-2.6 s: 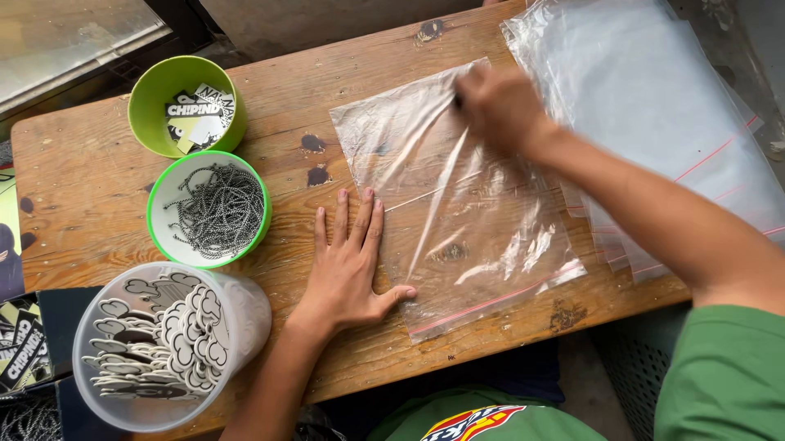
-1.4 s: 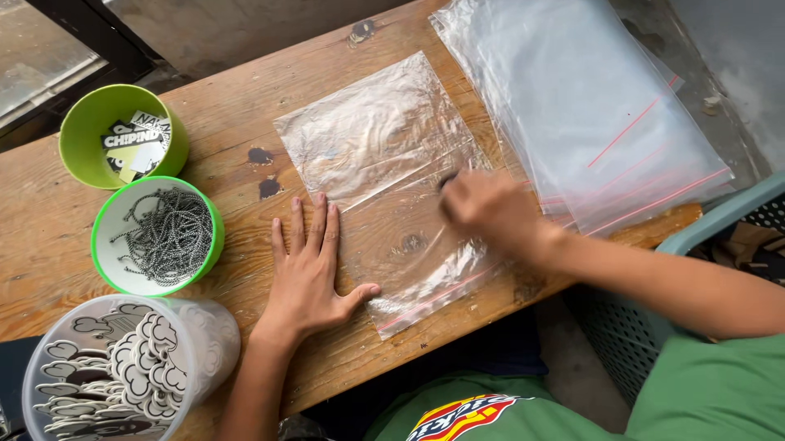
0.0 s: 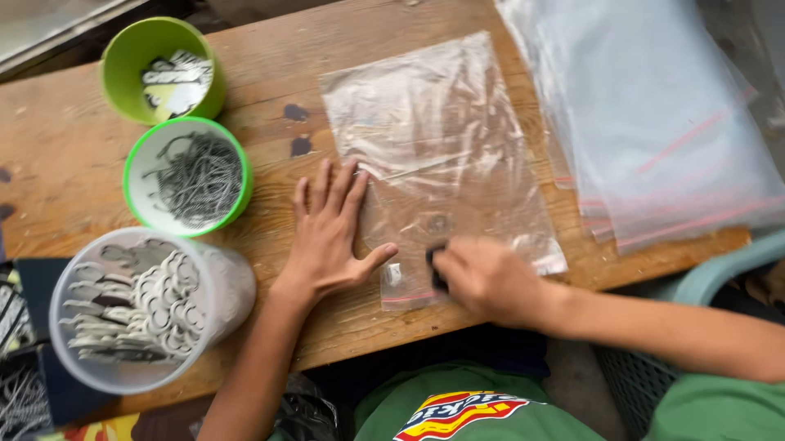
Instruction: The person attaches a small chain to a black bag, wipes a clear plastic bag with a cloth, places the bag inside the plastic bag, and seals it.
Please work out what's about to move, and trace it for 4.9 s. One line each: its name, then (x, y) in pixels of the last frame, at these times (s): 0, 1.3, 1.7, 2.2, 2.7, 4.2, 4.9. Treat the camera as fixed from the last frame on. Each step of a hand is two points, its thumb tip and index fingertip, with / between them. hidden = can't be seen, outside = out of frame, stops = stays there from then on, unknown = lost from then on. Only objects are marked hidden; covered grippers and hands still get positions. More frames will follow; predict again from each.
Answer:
clear plastic zip bag: (435, 172) (435, 172) (435, 172) (435, 172) (477, 201) (429, 176) (429, 176)
black cloth: (438, 266) (370, 293) (352, 198) (403, 89) (551, 129) (514, 174) (377, 227)
left hand: (401, 255)/(366, 174) (357, 223)/(363, 175) (381, 265)/(324, 164) (374, 251)/(382, 201) (394, 207)/(387, 212) (385, 227)/(378, 178) (352, 196)/(356, 159)
right hand: (447, 270)/(439, 262) (385, 297)/(374, 291) (359, 201)/(350, 189) (403, 76)/(406, 74) (560, 113)/(552, 105) (489, 185)/(499, 154) (381, 213)/(369, 180)

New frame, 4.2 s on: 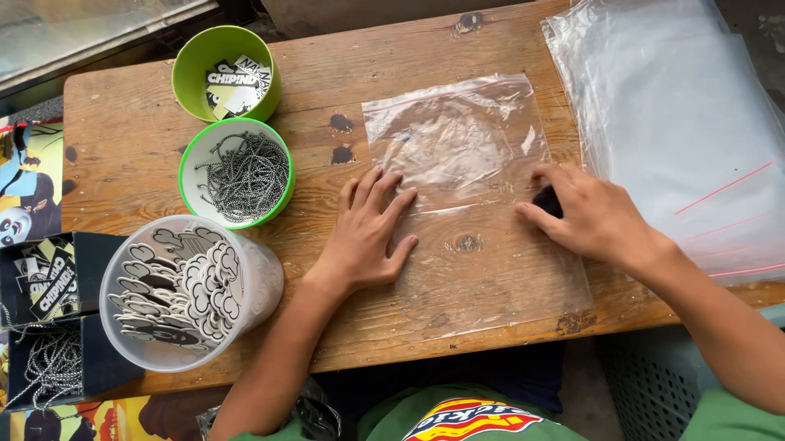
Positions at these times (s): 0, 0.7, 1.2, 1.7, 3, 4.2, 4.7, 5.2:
black cloth: (548, 202) (409, 240) (428, 373) (400, 230) (421, 119) (492, 105) (548, 130) (560, 173)
left hand: (416, 241)/(414, 192) (387, 208)/(394, 172) (389, 206)/(395, 171) (420, 280)/(373, 170) (426, 281)/(396, 179) (422, 289)/(397, 184) stops
right hand: (522, 211)/(535, 181) (413, 226)/(406, 194) (444, 369)/(418, 357) (408, 256)/(394, 242) (423, 119)/(435, 133) (486, 125)/(493, 116) (541, 149)/(550, 150) (555, 188)/(559, 186)

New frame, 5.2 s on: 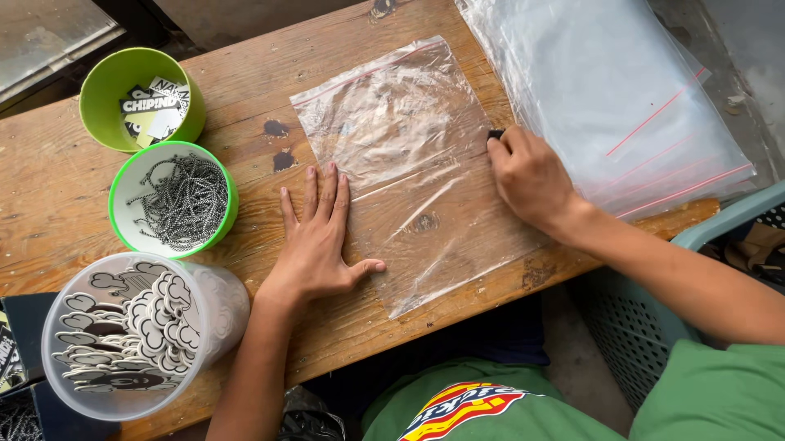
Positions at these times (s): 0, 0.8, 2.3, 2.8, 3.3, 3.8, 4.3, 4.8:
clear plastic zip bag: (417, 175) (417, 175) (417, 175) (417, 175) (417, 175) (417, 175) (475, 178) (424, 152)
black cloth: (495, 136) (546, 205) (353, 214) (370, 246) (306, 81) (568, 92) (576, 90) (576, 90)
left hand: (390, 273)/(344, 178) (392, 276)/(345, 178) (334, 206)/(342, 179) (359, 260)/(304, 161) (378, 264)/(322, 169) (384, 261)/(402, 213) (351, 178)/(356, 171) (307, 132)/(237, 112)
right hand: (494, 151)/(498, 149) (537, 222)/(538, 215) (350, 235)/(345, 227) (367, 239)/(351, 230) (294, 57)/(307, 61) (589, 66)/(595, 47) (521, 144)/(484, 149) (490, 157)/(490, 172)

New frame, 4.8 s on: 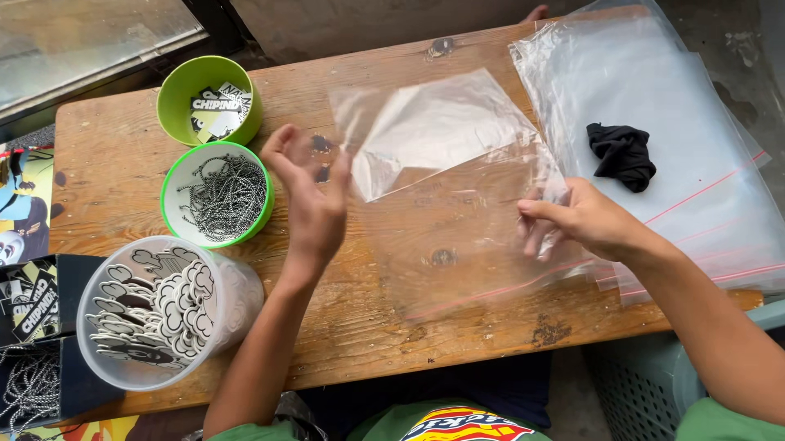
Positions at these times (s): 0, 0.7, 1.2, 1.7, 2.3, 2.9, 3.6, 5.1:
clear plastic zip bag: (456, 190) (440, 175) (439, 175) (440, 182) (440, 192) (459, 187) stops
black bag with tan zippers: outside outside outside outside outside outside outside (443, 250)
left hand: (348, 156)/(290, 129) (434, 272)/(429, 266) (447, 267)/(431, 259) (414, 302)/(422, 271) (381, 304)/(380, 292) (597, 372)/(590, 334) (708, 398)/(689, 347) (363, 200)/(359, 183)
right hand: (521, 207)/(519, 221) (493, 235)/(494, 205) (494, 245)/(504, 243) (550, 253)/(531, 225) (553, 252)/(540, 232) outside outside (514, 202)/(489, 219)

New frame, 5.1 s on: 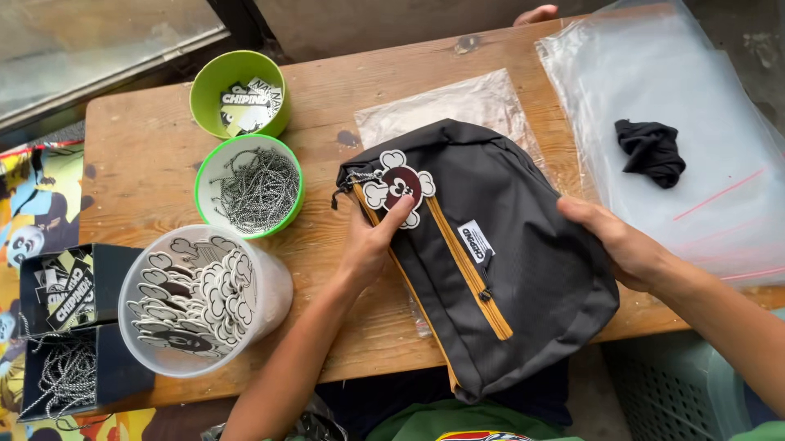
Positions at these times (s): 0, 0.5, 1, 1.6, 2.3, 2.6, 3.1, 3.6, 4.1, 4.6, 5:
clear plastic zip bag: (448, 110) (448, 110) (448, 110) (448, 110) (474, 193) (493, 192) (498, 179) (496, 171) (502, 173) stops
black bag with tan zippers: (485, 251) (481, 243) (506, 245) (667, 284) (659, 341) (643, 358) (627, 338) (610, 333) (617, 351) (596, 343) (546, 295)
left hand: (409, 199)/(402, 183) (409, 198)/(398, 188) (496, 183)/(485, 194) (498, 315)/(485, 297) (501, 298)/(486, 295) (509, 262)/(492, 265) (536, 240)/(520, 242) (530, 229)/(512, 234) (540, 239)/(525, 240) (549, 252)/(533, 254) (563, 258)/(553, 264)
right hand: (561, 203)/(532, 220) (553, 237)/(531, 187) (498, 310)/(540, 219) (685, 288)/(713, 240) (695, 367)/(706, 307) (666, 371)/(665, 327) (637, 338)/(648, 294) (618, 327)/(635, 286) (628, 344)/(633, 314) (613, 335)/(622, 297) (565, 287)/(581, 247)

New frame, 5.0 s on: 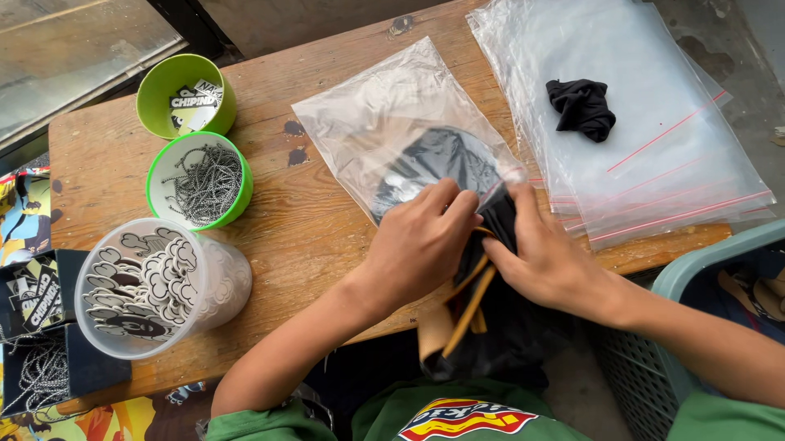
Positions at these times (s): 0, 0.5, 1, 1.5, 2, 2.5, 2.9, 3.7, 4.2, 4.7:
clear plastic zip bag: (407, 137) (401, 132) (378, 123) (395, 117) (401, 107) (393, 103) (394, 106) (402, 109) (403, 118) (405, 120)
black bag with tan zippers: (472, 251) (442, 231) (434, 224) (411, 153) (414, 139) (404, 128) (407, 131) (411, 119) (410, 124) (412, 125)
left hand: (468, 209)/(459, 216) (439, 281)/(407, 240) (459, 375)/(412, 240) (402, 250)/(401, 204) (391, 251)/(376, 183) (373, 232)/(377, 176) (385, 216)/(378, 196) (386, 210)/(369, 215) (385, 231)/(368, 211) (372, 245)/(373, 213)
right hand: (489, 241)/(502, 202) (494, 216)/(502, 185) (509, 317)/(487, 177) (487, 233)/(477, 183) (485, 229)/(468, 161) (498, 200)/(477, 157) (498, 195)/(479, 156) (497, 190)/(485, 165) (512, 194)/(476, 168) (514, 192)/(476, 162)

